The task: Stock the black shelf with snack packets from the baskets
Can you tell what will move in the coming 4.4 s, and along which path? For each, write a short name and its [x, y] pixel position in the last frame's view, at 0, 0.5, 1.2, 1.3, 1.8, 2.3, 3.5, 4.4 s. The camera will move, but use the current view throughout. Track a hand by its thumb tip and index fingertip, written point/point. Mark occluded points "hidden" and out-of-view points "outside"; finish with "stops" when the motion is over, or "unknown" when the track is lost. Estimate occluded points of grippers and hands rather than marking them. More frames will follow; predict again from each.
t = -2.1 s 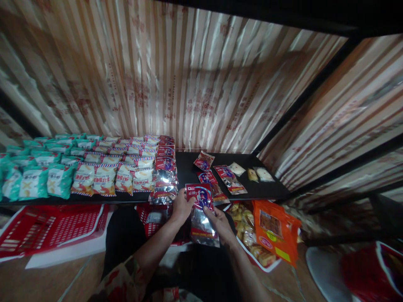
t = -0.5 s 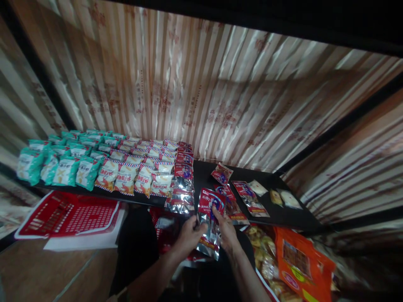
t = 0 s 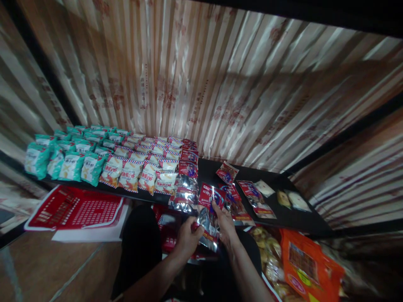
red and silver snack packet: [210, 216] [205, 209] [197, 194] [196, 194] [202, 193] [194, 186] [189, 182] [188, 181]
left hand: [201, 227]/[202, 225] [196, 220]/[196, 214] [189, 207]/[185, 199] [188, 207]/[184, 198] [194, 211]/[192, 199] [185, 199]/[185, 190] [187, 203]/[191, 192] [194, 178]/[192, 169]
right hand: [212, 201]/[211, 206] [209, 195]/[209, 198] [203, 183]/[203, 186] [203, 182]/[203, 185] [207, 181]/[207, 184] [201, 173]/[200, 175] [196, 166]/[195, 167] [196, 165]/[196, 165]

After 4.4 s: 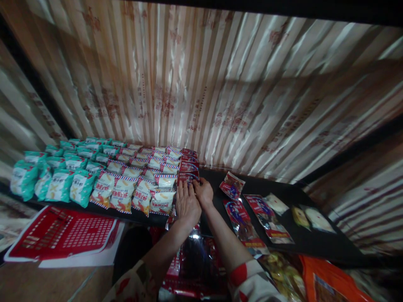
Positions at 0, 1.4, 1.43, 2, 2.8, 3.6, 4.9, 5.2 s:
left hand: [193, 197]/[190, 185] [193, 200]/[188, 183] [193, 200]/[188, 183] [195, 203]/[189, 184] [195, 204]/[190, 185] [194, 205]/[189, 185] [199, 210]/[196, 188] [212, 225]/[212, 201]
right hand: [195, 180]/[196, 180] [188, 181]/[184, 176] [188, 182]/[184, 176] [186, 186]/[183, 179] [186, 186]/[184, 177] [186, 184]/[184, 176] [194, 186]/[190, 179] [209, 199]/[204, 190]

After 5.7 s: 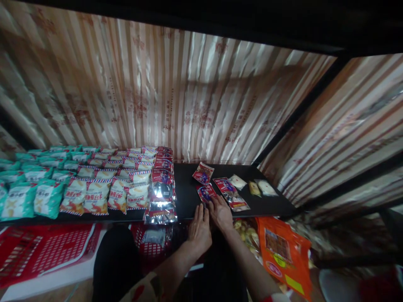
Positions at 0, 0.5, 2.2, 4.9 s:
red and blue snack packet: [211, 202] [211, 206] [203, 213] [167, 155]
right hand: [211, 202]/[210, 197] [211, 209]/[212, 203] [202, 217]/[202, 209] [172, 152]/[170, 152]

